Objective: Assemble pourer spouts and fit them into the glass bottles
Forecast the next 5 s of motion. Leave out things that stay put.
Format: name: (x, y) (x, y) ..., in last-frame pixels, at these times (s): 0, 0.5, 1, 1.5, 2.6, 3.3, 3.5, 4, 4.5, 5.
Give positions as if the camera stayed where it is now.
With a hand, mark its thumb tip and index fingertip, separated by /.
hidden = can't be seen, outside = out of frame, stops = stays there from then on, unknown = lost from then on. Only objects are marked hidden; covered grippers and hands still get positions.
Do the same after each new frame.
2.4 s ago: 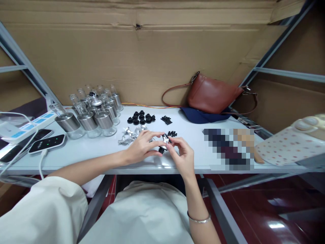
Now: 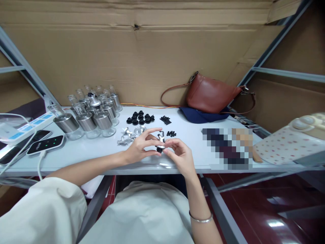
left hand: (160, 155)/(165, 146) (160, 155)/(166, 146) (160, 156)/(165, 146) (161, 155)/(167, 146) (159, 152)/(166, 144) (159, 154)/(154, 138) (159, 154)/(153, 141) (159, 156)/(154, 141) (158, 155)/(154, 141) (161, 156)/(162, 149)

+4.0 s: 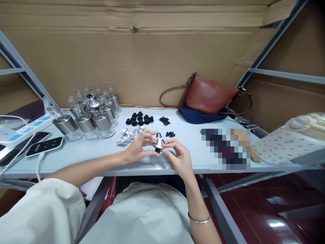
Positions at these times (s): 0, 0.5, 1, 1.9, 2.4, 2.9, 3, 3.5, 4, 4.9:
silver pourer spout with black stopper and cap: (159, 143) (158, 143) (157, 145) (167, 138) (172, 139) (172, 141) (172, 141) (167, 122) (159, 126) (160, 134)
glass bottle with steel sleeve: (86, 125) (86, 125) (86, 125) (85, 127) (126, 147) (156, 153) (157, 153) (157, 152) (157, 152) (158, 156)
left hand: (158, 156)/(153, 141) (157, 156)/(153, 142) (159, 156)/(160, 150) (84, 114)/(75, 108) (123, 131)/(110, 123) (162, 145)/(152, 130) (164, 145)/(154, 130) (167, 147)/(159, 132) (165, 150)/(157, 136) (161, 145)/(162, 144)
right hand: (162, 149)/(164, 149) (162, 148)/(163, 149) (159, 152)/(161, 146) (171, 143)/(165, 140) (177, 141)/(172, 137) (176, 143)/(172, 139) (176, 143)/(171, 138) (157, 145)/(164, 116) (155, 142)/(154, 129) (154, 145)/(156, 138)

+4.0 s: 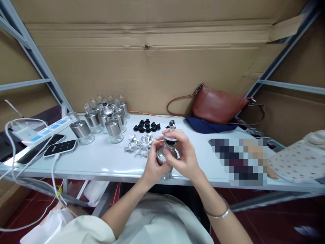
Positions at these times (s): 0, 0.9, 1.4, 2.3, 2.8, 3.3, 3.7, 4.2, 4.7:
silver pourer spout with black stopper and cap: (171, 135) (172, 143) (172, 144) (172, 143) (169, 142) (113, 122) (86, 113) (93, 111) (93, 111)
glass bottle with steel sleeve: (165, 160) (166, 164) (166, 164) (166, 163) (165, 164) (120, 144) (95, 133) (102, 130) (102, 130)
left hand: (174, 158)/(165, 143) (169, 153)/(171, 152) (170, 153)/(171, 154) (171, 155)/(170, 151) (176, 168)/(164, 149) unknown
right hand: (164, 149)/(164, 137) (163, 152)/(167, 146) (165, 150)/(167, 147) (167, 153)/(176, 146) (189, 153)/(196, 147) (184, 150)/(188, 145) (180, 150)/(182, 145) (170, 153)/(168, 152) (158, 159)/(157, 154)

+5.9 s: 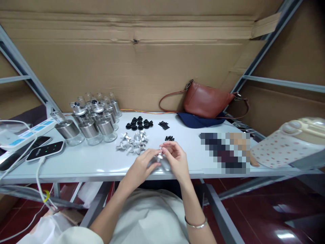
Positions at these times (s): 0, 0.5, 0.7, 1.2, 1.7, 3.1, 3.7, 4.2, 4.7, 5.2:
small black spout cap: hidden hidden (173, 140) (175, 144) (177, 147) (170, 143) (165, 145) stops
right hand: (164, 147)/(165, 145) (180, 146)/(175, 136) (177, 146)/(174, 139) (175, 147)/(173, 145) (176, 147)/(173, 149) (169, 144)/(170, 142) (165, 147)/(165, 144) (165, 148)/(165, 147) (162, 149)/(162, 147) (164, 146)/(163, 145)

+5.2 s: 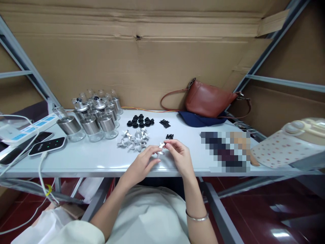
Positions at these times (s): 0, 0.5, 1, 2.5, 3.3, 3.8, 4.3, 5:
silver pourer spout: (160, 148) (162, 149) (162, 150) (171, 145) (170, 145) (174, 153) (165, 157) (165, 157)
black ribbed stopper: hidden hidden hidden hidden (142, 119) (161, 144) (153, 150) (157, 150)
left hand: (160, 159)/(164, 151) (159, 160)/(163, 151) (160, 161)/(164, 153) (139, 120)/(141, 123) (138, 120)/(139, 122) (153, 147)/(152, 148) (149, 151)/(146, 152) (155, 156)/(153, 157)
right hand: (166, 144)/(164, 143) (167, 144)/(164, 144) (167, 144)/(165, 146) (176, 140)/(174, 141) (175, 140)/(173, 140) (176, 141)/(172, 147) (166, 150)/(164, 154) (165, 150)/(163, 153)

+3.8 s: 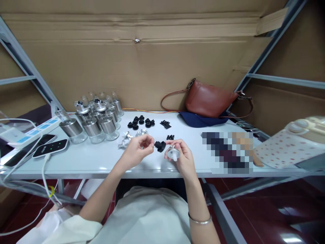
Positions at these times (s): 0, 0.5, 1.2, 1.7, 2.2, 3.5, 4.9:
silver pourer spout: (173, 154) (165, 159) (164, 158) (164, 160) (170, 147) (160, 149) (157, 159)
black ribbed stopper: (160, 146) (153, 152) (157, 152) (158, 154) (153, 148) (153, 149) (156, 154)
left hand: (153, 148)/(152, 150) (148, 152)/(146, 154) (155, 157)/(153, 158) (158, 160)/(160, 155) (150, 151)/(151, 148) (149, 150)/(148, 150) (154, 156)/(153, 153)
right hand: (175, 142)/(172, 148) (165, 152)/(164, 156) (164, 151)/(163, 154) (164, 151)/(163, 155) (175, 141)/(174, 143) (165, 152)/(168, 152) (156, 157)/(156, 157)

